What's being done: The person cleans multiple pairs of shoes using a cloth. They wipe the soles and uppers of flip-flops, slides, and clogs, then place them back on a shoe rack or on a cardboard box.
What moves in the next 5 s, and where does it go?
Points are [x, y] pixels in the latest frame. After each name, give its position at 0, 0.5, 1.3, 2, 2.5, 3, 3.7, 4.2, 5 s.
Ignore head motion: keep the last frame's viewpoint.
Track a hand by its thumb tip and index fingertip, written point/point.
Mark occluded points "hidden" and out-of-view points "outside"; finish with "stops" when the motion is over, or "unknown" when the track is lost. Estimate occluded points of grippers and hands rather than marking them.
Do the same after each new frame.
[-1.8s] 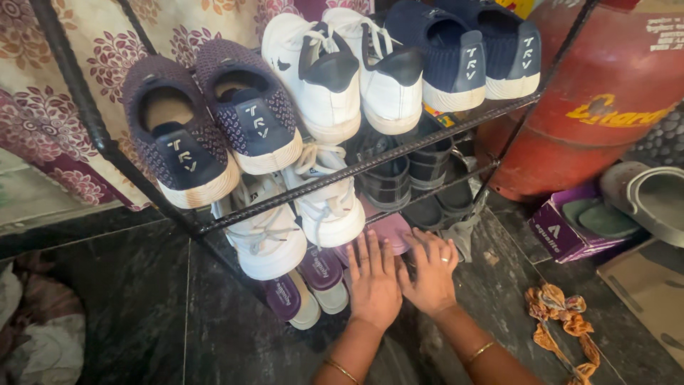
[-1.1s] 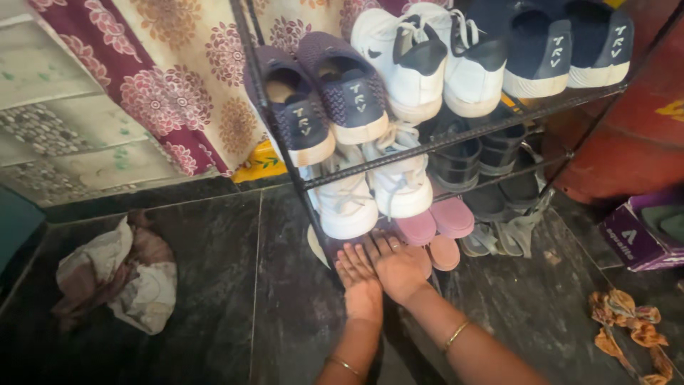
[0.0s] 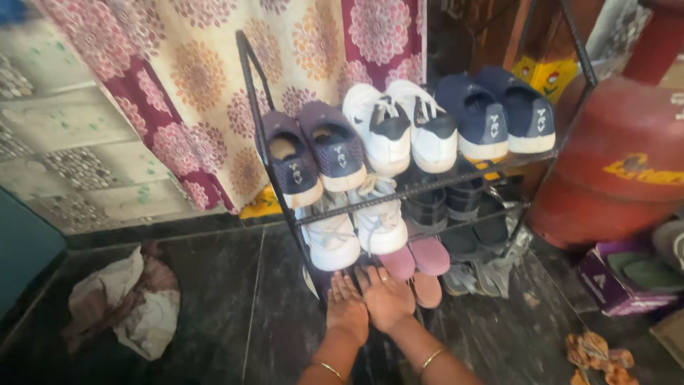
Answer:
purple slide: [327, 280] [331, 282] [335, 288] [336, 283] [337, 280] [335, 279] [336, 278] [338, 283] [358, 291]
purple slide: [366, 266] [365, 272] [366, 282] [367, 270] [368, 271] [367, 270] [371, 270] [379, 270] hidden
left hand: [361, 311]/[346, 277] [364, 325]/[349, 279] [363, 305]/[358, 288] [357, 313]/[355, 282] [358, 311]/[351, 285] [359, 299]/[349, 275] [358, 302]/[350, 278] [368, 317]/[361, 304] [340, 219]/[332, 209]
right hand: [364, 298]/[360, 267] [384, 309]/[371, 283] [360, 258]/[366, 251] [366, 277]/[362, 272] [379, 298]/[372, 284] [379, 304]/[369, 284] [379, 300]/[375, 291] [356, 285]/[361, 277] [365, 276]/[361, 259]

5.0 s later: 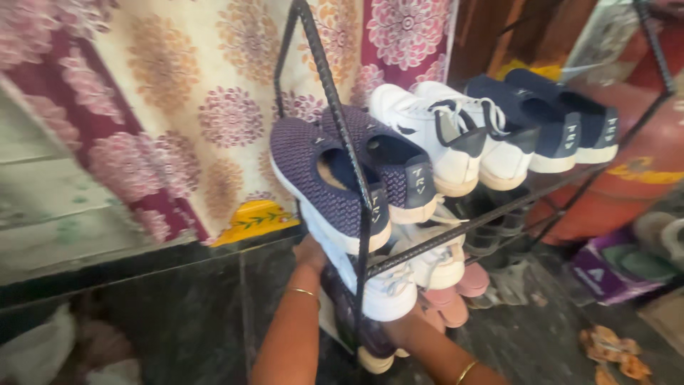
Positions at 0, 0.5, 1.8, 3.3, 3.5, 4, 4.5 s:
left hand: [332, 241]/[320, 228] [325, 222]/[339, 218] [331, 231]/[321, 227] [529, 364]/[507, 307] [549, 348]/[529, 285] [521, 285]/[502, 230] [629, 316]/[621, 246]
right hand: [378, 311]/[370, 290] [376, 313]/[370, 293] [366, 308]/[366, 295] [586, 293]/[565, 244] [596, 276]/[592, 228] [533, 264]/[534, 217] [642, 278]/[650, 224]

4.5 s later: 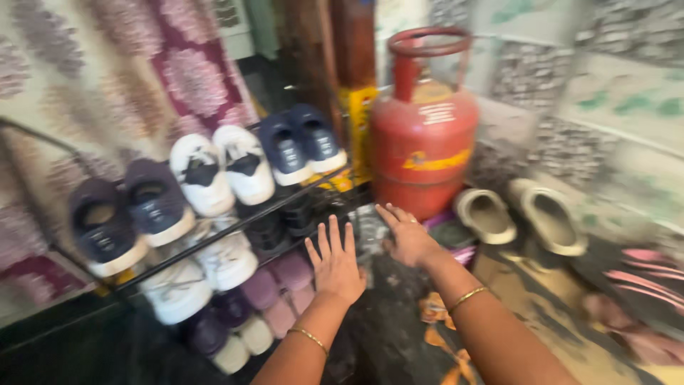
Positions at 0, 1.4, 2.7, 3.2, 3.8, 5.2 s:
orange patterned cloth: [440, 326] [440, 326] [439, 331] [437, 364] [473, 273] [409, 272]
pink strappy sandal: [625, 329] [657, 361] [439, 264] [437, 276] [421, 205] [400, 206]
black flip-flop with pink straps: [641, 284] outside [611, 280] stops
left hand: [361, 274]/[345, 225] [648, 356]/[606, 326] [422, 270]/[426, 262] [410, 265]/[420, 266] [392, 214]/[413, 211] [376, 217]/[407, 221]
right hand: [384, 244]/[379, 204] outside [444, 359]/[448, 316] [437, 349]/[433, 321] [493, 260]/[485, 257] [418, 301]/[417, 270]

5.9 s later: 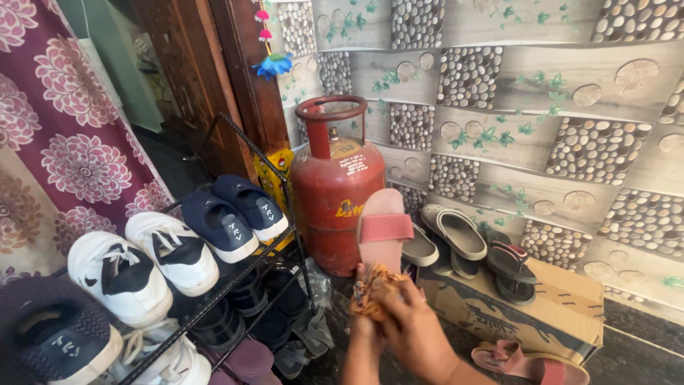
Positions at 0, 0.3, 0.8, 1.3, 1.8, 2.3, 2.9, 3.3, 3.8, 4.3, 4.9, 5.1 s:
orange patterned cloth: [373, 291] [420, 260] [420, 255] [405, 245] [398, 260] [437, 258] [424, 289] [398, 360] stops
pink strappy sandal: [383, 244] [423, 287] [379, 298] [414, 309] [405, 283] [409, 308] [363, 284] [367, 300] [296, 283] [265, 262] [278, 260] [278, 260]
left hand: [361, 270]/[389, 267] [406, 281]/[416, 285] [346, 273]/[372, 271] [381, 273]/[397, 271] [392, 271]/[395, 261] [386, 280]/[390, 270] [322, 287]/[340, 273] [329, 302]/[345, 288] [295, 294]/[292, 290] [281, 285]/[267, 282] [330, 280]/[326, 277] [394, 292]/[383, 283]
right hand: [385, 312]/[379, 288] [426, 266]/[424, 245] [424, 262]/[427, 247] [410, 265]/[414, 252] [395, 279]/[398, 257] [444, 258]/[444, 248] [426, 294]/[425, 283] [407, 285]/[391, 307] [330, 296]/[332, 277] [271, 265]/[274, 270] [331, 275]/[330, 274] [393, 291]/[395, 283]

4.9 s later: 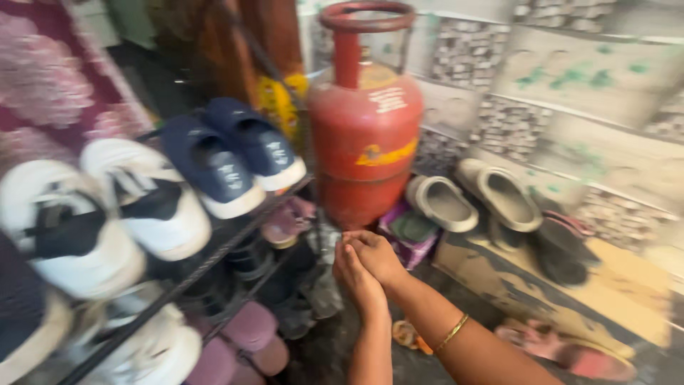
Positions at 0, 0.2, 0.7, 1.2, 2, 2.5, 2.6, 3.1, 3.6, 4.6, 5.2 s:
orange patterned cloth: [408, 336] [408, 336] [408, 336] [408, 336] [432, 295] [455, 152] [503, 118] [493, 253] [536, 139] [441, 201] [525, 146]
pink strappy sandal: [563, 350] [563, 350] [570, 356] [447, 296] [397, 241] [405, 162] [411, 133] [417, 134] [367, 145] [371, 139] [406, 195]
left hand: [348, 246]/[340, 239] [426, 264]/[409, 250] [499, 323]/[477, 291] [406, 282]/[422, 293] [340, 265]/[380, 259] [383, 187]/[406, 173] [378, 159]/[415, 153] [374, 154]/[386, 147] [348, 164]/[371, 155] [384, 182]/[357, 179] [382, 177]/[391, 188]
right hand: [348, 239]/[345, 236] [422, 261]/[423, 251] [514, 352]/[510, 324] [437, 308]/[421, 281] [435, 291]/[435, 285] [459, 147]/[442, 141] [502, 95]/[474, 102] [449, 266]/[449, 227] [494, 146]/[484, 138] [420, 205]/[426, 174] [505, 156]/[482, 145]

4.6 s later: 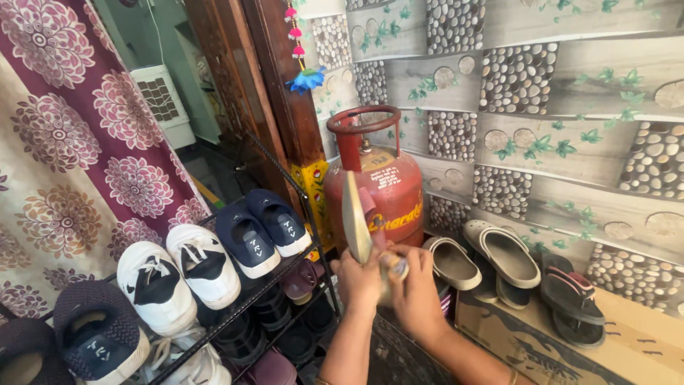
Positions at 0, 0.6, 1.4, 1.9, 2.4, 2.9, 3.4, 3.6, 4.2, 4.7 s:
orange patterned cloth: [392, 267] [429, 234] [378, 283] [387, 287] [407, 240] [444, 225] [442, 295] [417, 264] [454, 310] [464, 372]
pink strappy sandal: [361, 225] [385, 263] [392, 273] [386, 281] [405, 297] [437, 315] [409, 288] [421, 294] [407, 291] [408, 308]
left hand: [378, 253]/[361, 251] [373, 250]/[385, 258] [360, 253]/[402, 259] [353, 251]/[398, 260] [394, 264]/[410, 260] [425, 277]/[447, 297] [379, 260]/[418, 265] [391, 262]/[435, 260] [385, 267]/[400, 271] [374, 288]/[401, 290]
right hand: [394, 271]/[396, 248] [440, 236]/[427, 229] [394, 299]/[377, 284] [399, 305]/[371, 289] [417, 255]/[411, 238] [447, 235]/[451, 223] [442, 279]/[456, 266] [421, 282]/[415, 266] [459, 294]/[450, 283] [429, 336]/[415, 314]

